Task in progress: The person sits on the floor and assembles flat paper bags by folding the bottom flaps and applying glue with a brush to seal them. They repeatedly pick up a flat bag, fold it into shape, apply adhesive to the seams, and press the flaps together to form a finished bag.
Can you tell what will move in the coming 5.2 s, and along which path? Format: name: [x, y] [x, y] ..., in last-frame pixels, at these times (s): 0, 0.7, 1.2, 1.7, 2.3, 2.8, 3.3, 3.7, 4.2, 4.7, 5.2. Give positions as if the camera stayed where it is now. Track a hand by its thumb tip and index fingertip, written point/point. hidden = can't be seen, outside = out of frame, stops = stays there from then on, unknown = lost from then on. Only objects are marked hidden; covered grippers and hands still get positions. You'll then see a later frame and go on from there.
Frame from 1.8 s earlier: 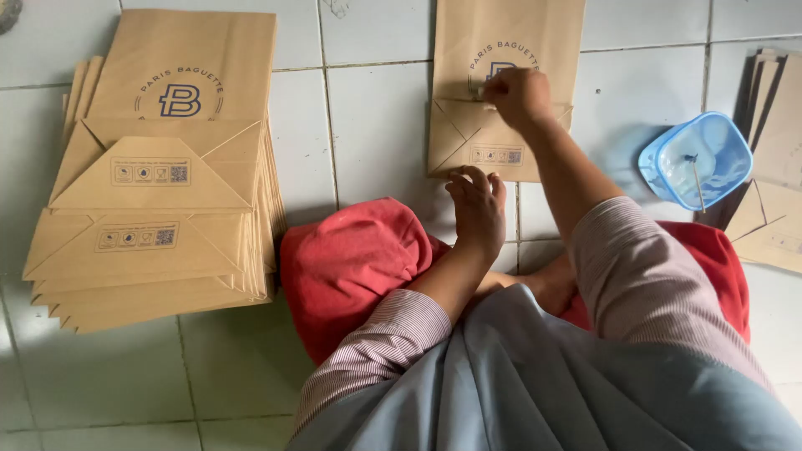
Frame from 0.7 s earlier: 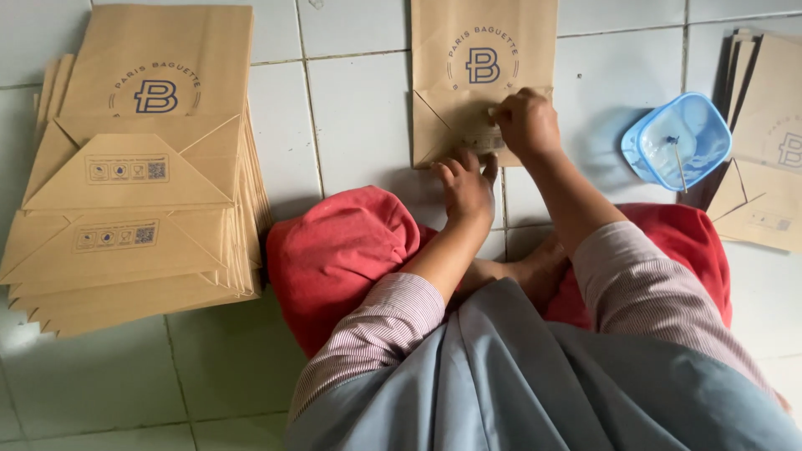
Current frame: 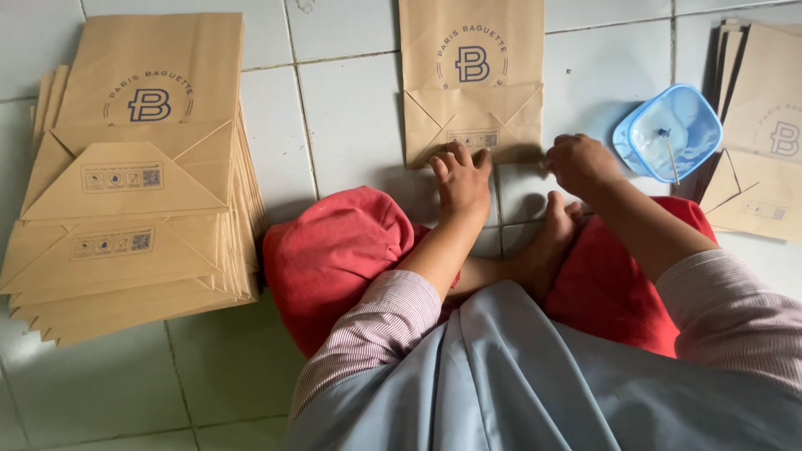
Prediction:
small crumpled rag: [544, 163] [469, 106] [529, 120] [524, 91] [396, 112] [413, 123] [423, 103] [515, 91] [499, 137] [447, 121] [409, 161]
left hand: [481, 171]/[486, 154] [474, 175]/[477, 152] [480, 173]/[486, 153] [479, 172]/[481, 154] [473, 179]/[459, 168] [477, 185]/[468, 174] [480, 176]/[483, 155] [476, 176]/[477, 159] [477, 176]/[476, 159] [478, 178]/[481, 150] [478, 174]/[481, 148]
right hand: [549, 164]/[550, 170] [476, 97]/[468, 102] [538, 116]/[544, 119] [535, 90]/[529, 92] [396, 112]/[400, 114] [418, 125]/[417, 122] [427, 99]/[426, 97] [523, 89]/[524, 92] [507, 135]/[503, 136] [453, 122]/[453, 121] [411, 158]/[407, 158]

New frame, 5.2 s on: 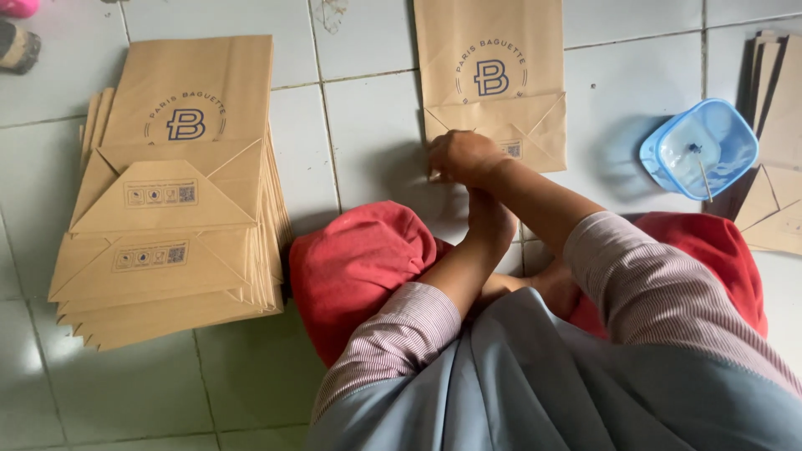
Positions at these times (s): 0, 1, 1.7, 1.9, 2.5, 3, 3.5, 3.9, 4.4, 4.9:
brown Paris Baguette paper bag: [491, 74] [485, 75] [615, 115] outside outside outside stops
brown Paris Baguette paper bag: [183, 130] [183, 130] [183, 130] [183, 130] [183, 130] [183, 130] [183, 130] [186, 141] [210, 136] [427, 117]
small crumpled rag: [432, 174] hidden hidden hidden [606, 145] stops
left hand: [502, 187]/[505, 161] [451, 150]/[414, 134] [523, 177]/[516, 155] [735, 228]/[745, 208] [771, 252]/[760, 212] [621, 240]/[620, 206] [411, 214]/[390, 189] [196, 209]/[149, 184] [178, 229]/[142, 216] [398, 215]/[399, 199]
right hand: [435, 171]/[431, 172] [566, 155]/[565, 133] [736, 246]/[738, 199] outside [775, 209]/outside [795, 167]/outside [432, 230]/[428, 205] [298, 253]/[296, 228] [287, 191]/[302, 183] [538, 166]/[548, 155]

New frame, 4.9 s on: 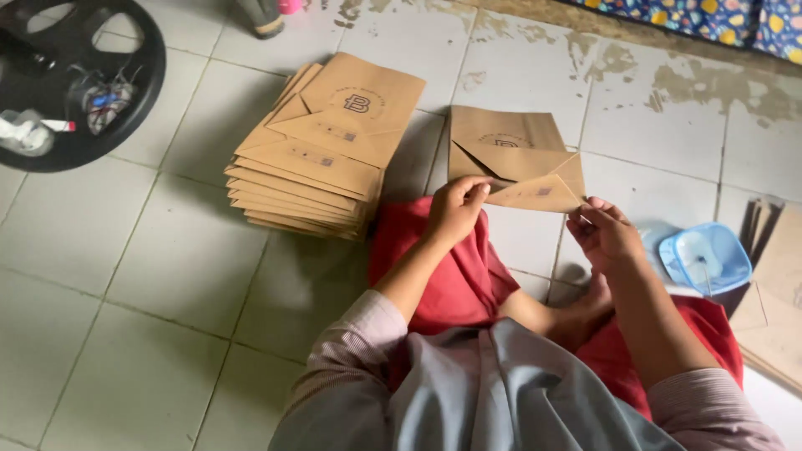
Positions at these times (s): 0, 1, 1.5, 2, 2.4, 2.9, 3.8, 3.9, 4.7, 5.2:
brown Paris Baguette paper bag: [511, 158] [540, 177] [540, 182] [541, 176] [540, 175] [541, 181] [559, 191] stops
left hand: [488, 186]/[491, 178] [535, 259]/[545, 211] [532, 230]/[542, 175] [540, 227]/[538, 181] [539, 224]/[539, 182] [533, 212]/[546, 197] [544, 216]/[552, 206] [549, 226]/[550, 225] [537, 245]/[542, 224] [542, 247]/[545, 224]
right hand: [584, 209]/[592, 204] [563, 252]/[562, 236] [556, 251]/[559, 230] [547, 229]/[580, 204] [553, 224]/[580, 204] [557, 224]/[569, 205] [604, 229]/[607, 213] [598, 229]/[600, 211] [612, 232]/[618, 210] [578, 230]/[583, 213]

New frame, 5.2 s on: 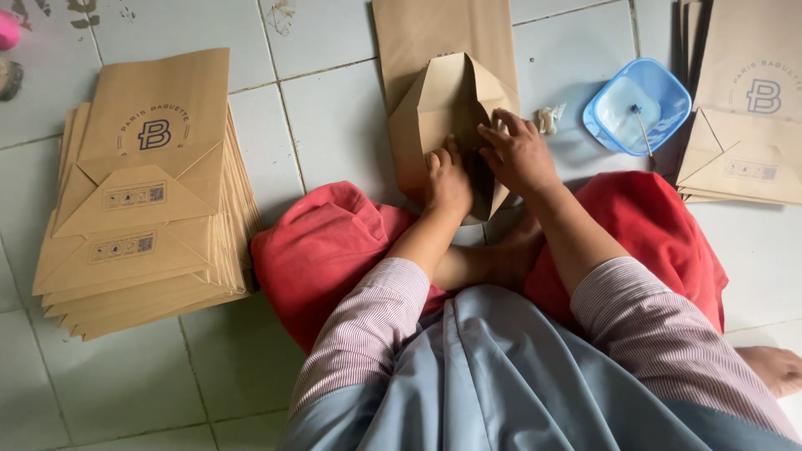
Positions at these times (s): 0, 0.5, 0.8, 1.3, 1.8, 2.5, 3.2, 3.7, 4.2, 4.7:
brown Paris Baguette paper bag: [449, 95] [449, 96] [449, 96] [449, 97] [450, 96] [447, 100] [447, 103] [453, 102] [456, 106] [454, 113]
thin glue brush: [643, 130] [643, 130] [643, 130] [643, 130] [643, 130] [642, 126] [630, 123] [645, 118] [570, 111] [418, 140]
left hand: [459, 177]/[451, 149] [464, 178]/[454, 142] [457, 177]/[454, 149] [456, 177]/[451, 150] [457, 177]/[453, 146] [464, 178]/[471, 161] [459, 183]/[467, 158] [459, 167]/[457, 146] [410, 150]/[388, 126] [405, 145]/[396, 124]
right hand: [481, 150]/[477, 127] [478, 157]/[469, 143] [479, 157]/[470, 145] [480, 157]/[469, 144] [478, 157]/[469, 145] [672, 124]/[667, 127] [653, 131]/[655, 134] [671, 133]/[667, 137] [588, 123]/[587, 121] [433, 146]/[436, 139]

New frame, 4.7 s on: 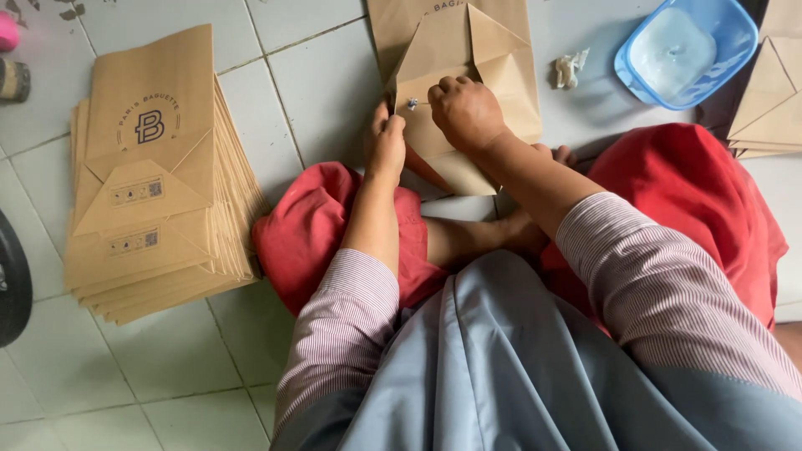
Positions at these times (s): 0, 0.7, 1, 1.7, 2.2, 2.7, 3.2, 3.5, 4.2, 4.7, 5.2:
thin glue brush: [422, 103] [431, 117] [437, 136] [440, 138] [439, 136] [440, 138] [439, 136] [439, 135] [449, 124] [457, 107] [465, 100]
left hand: [403, 112]/[394, 88] [403, 114]/[393, 90] [399, 109]/[392, 88] [399, 115]/[396, 95] [400, 115]/[394, 93] [402, 111]/[394, 88] [405, 107]/[398, 86] [405, 110]/[397, 88] [412, 127]/[407, 103] [419, 136]/[411, 102] [429, 124]/[427, 99]
right hand: [439, 108]/[441, 101] [450, 117]/[462, 115] [455, 140]/[467, 132] [455, 143]/[467, 137] [453, 141]/[466, 127] [456, 145]/[466, 137] [453, 140]/[465, 134] [452, 140]/[464, 132] [462, 132]/[473, 128] [475, 118]/[483, 113] [479, 109]/[494, 111]

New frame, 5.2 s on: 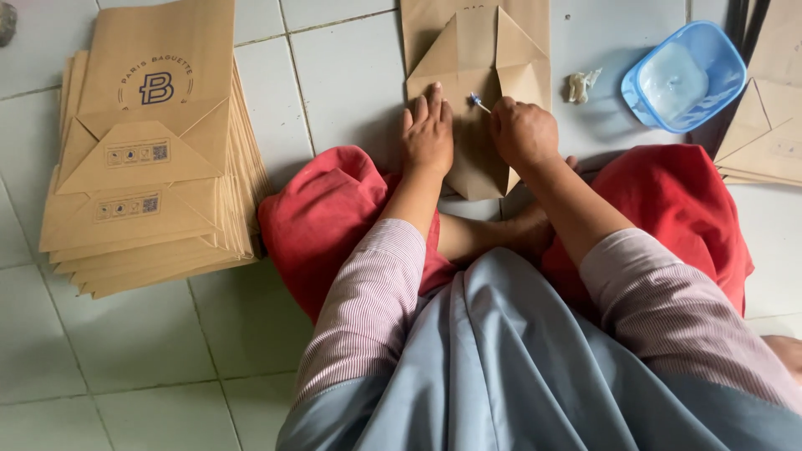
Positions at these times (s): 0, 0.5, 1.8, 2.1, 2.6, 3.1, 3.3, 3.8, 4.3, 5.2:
brown Paris Baguette paper bag: [477, 73] [476, 69] [470, 63] stops
thin glue brush: [482, 105] [484, 96] [519, 106] [484, 87] [485, 88] [462, 102] [469, 95] [480, 82] [502, 70] [679, 77]
left hand: [444, 126]/[444, 101] [446, 118]/[457, 96] [464, 141]/[454, 99] [462, 140]/[454, 96] [460, 140]/[453, 99] [460, 139]/[458, 88] [451, 118]/[461, 87] [442, 131]/[459, 89] [448, 134]/[460, 89] [456, 138]/[462, 88]
right hand: [495, 116]/[509, 119] [496, 102]/[510, 107] [535, 114]/[537, 108] [497, 90]/[505, 87] [496, 91]/[505, 91] [479, 114]/[485, 112] [484, 107]/[491, 105] [492, 90]/[499, 95] [517, 76]/[524, 78] [698, 93]/[696, 114]

